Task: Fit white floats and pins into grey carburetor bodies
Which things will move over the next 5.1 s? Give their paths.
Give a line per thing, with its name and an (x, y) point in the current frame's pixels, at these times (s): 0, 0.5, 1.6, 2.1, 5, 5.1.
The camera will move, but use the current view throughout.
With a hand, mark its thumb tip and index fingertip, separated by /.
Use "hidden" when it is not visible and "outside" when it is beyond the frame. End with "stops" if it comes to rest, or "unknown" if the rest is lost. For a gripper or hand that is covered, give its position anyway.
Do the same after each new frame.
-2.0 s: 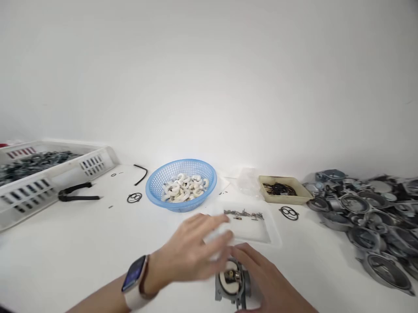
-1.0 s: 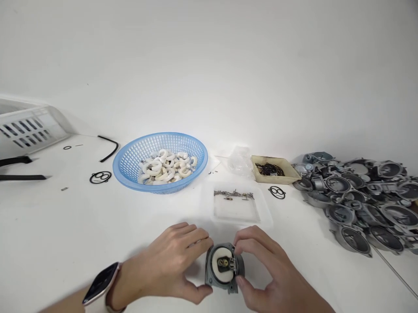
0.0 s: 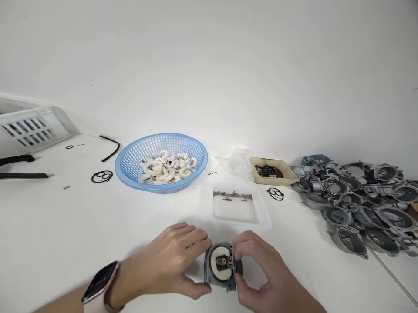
left hand: (207, 283)/(210, 252) (207, 282)/(211, 251) (204, 289)/(210, 249) (207, 288)/(205, 255) (232, 264)/(228, 250) (224, 255)/(224, 252)
right hand: (246, 273)/(239, 266) (245, 271)/(235, 267) (245, 270)/(234, 261) (244, 270)/(234, 262) (252, 286)/(248, 227) (216, 279)/(212, 230)

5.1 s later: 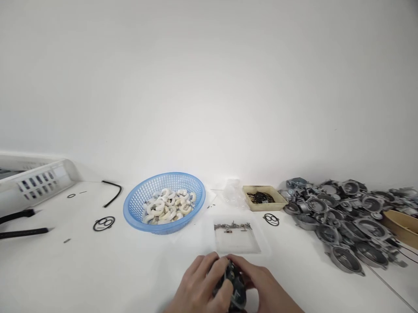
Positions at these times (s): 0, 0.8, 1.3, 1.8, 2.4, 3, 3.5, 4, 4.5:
grey carburetor body: (234, 285) (242, 306) (238, 307) outside (235, 308) (230, 306) (231, 306) (227, 307) (233, 307)
white ring-shaped float: hidden hidden hidden (174, 222) (253, 289) (231, 299) (234, 309) (231, 304) (232, 300)
left hand: (233, 289)/(232, 284) outside/(239, 280) outside/(247, 277) outside/(242, 295) outside/(234, 273) outside/(237, 267) outside/(229, 295) outside/(203, 309) outside/(245, 277)
right hand: outside/(219, 265) (236, 274)/(219, 228) (163, 211)/(165, 204) (178, 225)/(189, 227) (259, 290)/(247, 280) outside/(227, 294) outside/(228, 285) outside/(231, 278) (237, 230)/(230, 230)

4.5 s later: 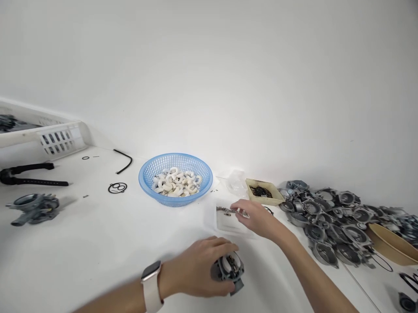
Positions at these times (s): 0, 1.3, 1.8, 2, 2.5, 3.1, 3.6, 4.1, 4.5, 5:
grey carburetor body: (229, 269) (229, 268) (229, 268) (229, 268) (229, 268) (230, 264) (232, 265) (231, 265) (233, 265) (235, 263)
small metal pin: hidden hidden (225, 226) (226, 234) (227, 235) (237, 251) stops
left hand: (232, 294)/(242, 250) (237, 295)/(232, 251) (220, 234)/(222, 221) (223, 241)/(230, 232) (222, 240)/(231, 237) (228, 270)/(233, 254) (231, 268)/(236, 253) (232, 278)/(233, 254) (231, 266)/(237, 252) (240, 266)/(237, 252)
right hand: (238, 214)/(231, 213) (219, 220)/(221, 216) (225, 225)/(224, 230) (227, 241)/(225, 246) (226, 241)/(229, 234) (237, 247)/(239, 249) (237, 247)/(238, 249) (236, 245)/(236, 248) (237, 247)/(236, 249) (238, 249)/(234, 249)

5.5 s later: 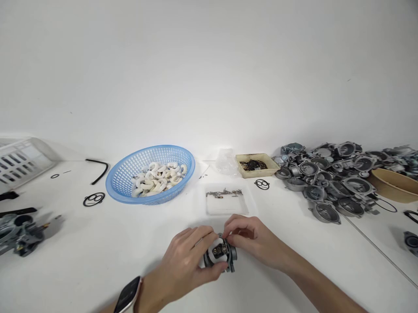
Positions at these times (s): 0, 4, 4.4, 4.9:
grey carburetor body: (220, 254) hidden (388, 236) (388, 236)
grey carburetor body: (20, 234) (68, 237) (223, 236) (229, 242)
left hand: (224, 256)/(220, 240) (54, 249)/(56, 246) (219, 258)/(217, 242) (216, 258)/(216, 242)
right hand: (228, 238)/(223, 242) (251, 263)/(240, 258) (219, 264)/(214, 221) (229, 262)/(222, 232)

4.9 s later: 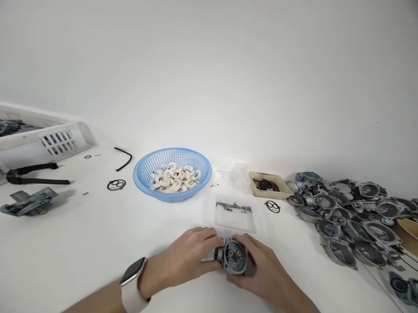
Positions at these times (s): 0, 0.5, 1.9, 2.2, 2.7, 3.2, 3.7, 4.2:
white ring-shaped float: hidden hidden (208, 209) (240, 249) (234, 252) (240, 245) (229, 253) (231, 253)
left hand: (222, 268)/(224, 252) (225, 277)/(212, 260) (229, 283)/(222, 252) (230, 277)/(223, 252) (223, 270)/(231, 247) (221, 269)/(231, 246) (227, 267)/(235, 243) (231, 264)/(234, 248)
right hand: (233, 277)/(230, 244) (253, 257)/(237, 236) (208, 211)/(206, 211) (241, 253)/(240, 253) (229, 268)/(225, 243) (240, 232)/(232, 241) (239, 225)/(234, 232) (246, 202)/(247, 209)

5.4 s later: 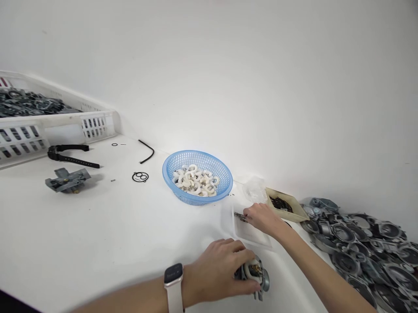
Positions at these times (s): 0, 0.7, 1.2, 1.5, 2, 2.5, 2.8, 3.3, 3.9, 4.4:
small metal pin: hidden hidden hidden (254, 243) (258, 251) (263, 263) (268, 247) (263, 258) stops
left hand: (261, 295)/(254, 265) (260, 294)/(255, 265) (259, 293)/(254, 264) (260, 284)/(254, 249) (252, 263)/(261, 259) (255, 266)/(265, 258) (255, 275)/(259, 248) (253, 277)/(258, 261) (255, 275)/(260, 257) (257, 274)/(260, 257)
right hand: (246, 219)/(249, 217) (244, 219)/(246, 213) (246, 219)/(248, 216) (257, 243)/(255, 247) (258, 276)/(256, 275) (260, 268)/(266, 256) (268, 244)/(264, 237) (264, 252)/(261, 256) (265, 252)/(258, 254) (267, 256)/(260, 258)

